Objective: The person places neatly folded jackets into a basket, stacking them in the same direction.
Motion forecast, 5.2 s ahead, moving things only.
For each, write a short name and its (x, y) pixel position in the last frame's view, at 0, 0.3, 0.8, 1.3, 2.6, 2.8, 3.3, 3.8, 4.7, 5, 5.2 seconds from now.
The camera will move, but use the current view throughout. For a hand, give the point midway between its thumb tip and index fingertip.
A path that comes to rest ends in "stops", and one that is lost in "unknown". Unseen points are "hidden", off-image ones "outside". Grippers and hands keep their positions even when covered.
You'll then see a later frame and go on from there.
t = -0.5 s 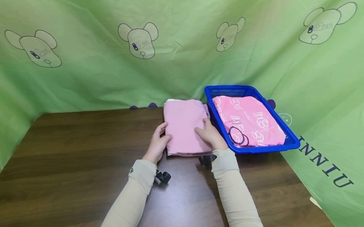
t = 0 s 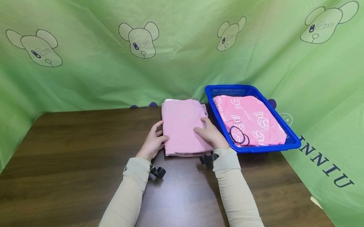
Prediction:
folded light pink jacket: (185, 126) (184, 127) (182, 130) (181, 131) (179, 126) (179, 124) (180, 121) (184, 117) (197, 110) (203, 108) (209, 107)
left hand: (176, 129) (174, 130) (172, 131) (172, 131) (171, 128) (171, 127) (171, 124) (173, 121) (184, 118) (190, 120) (195, 119)
right hand: (208, 123) (207, 124) (203, 124) (202, 125) (202, 121) (202, 120) (207, 117) (211, 114) (228, 109) (236, 108) (241, 107)

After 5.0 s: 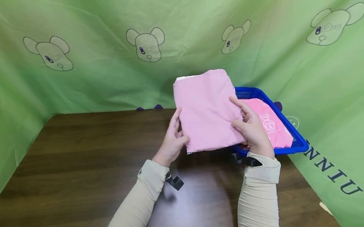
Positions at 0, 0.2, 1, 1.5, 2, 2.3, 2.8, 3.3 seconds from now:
folded light pink jacket: (208, 110) (214, 109) (240, 108) (252, 108) (254, 111) (253, 112) (251, 115) (251, 116)
left hand: (194, 122) (200, 121) (227, 118) (241, 119) (247, 122) (247, 124) stops
right hand: (240, 110) (246, 110) (273, 109) (285, 109) (290, 110) (288, 111) (284, 114) (253, 118)

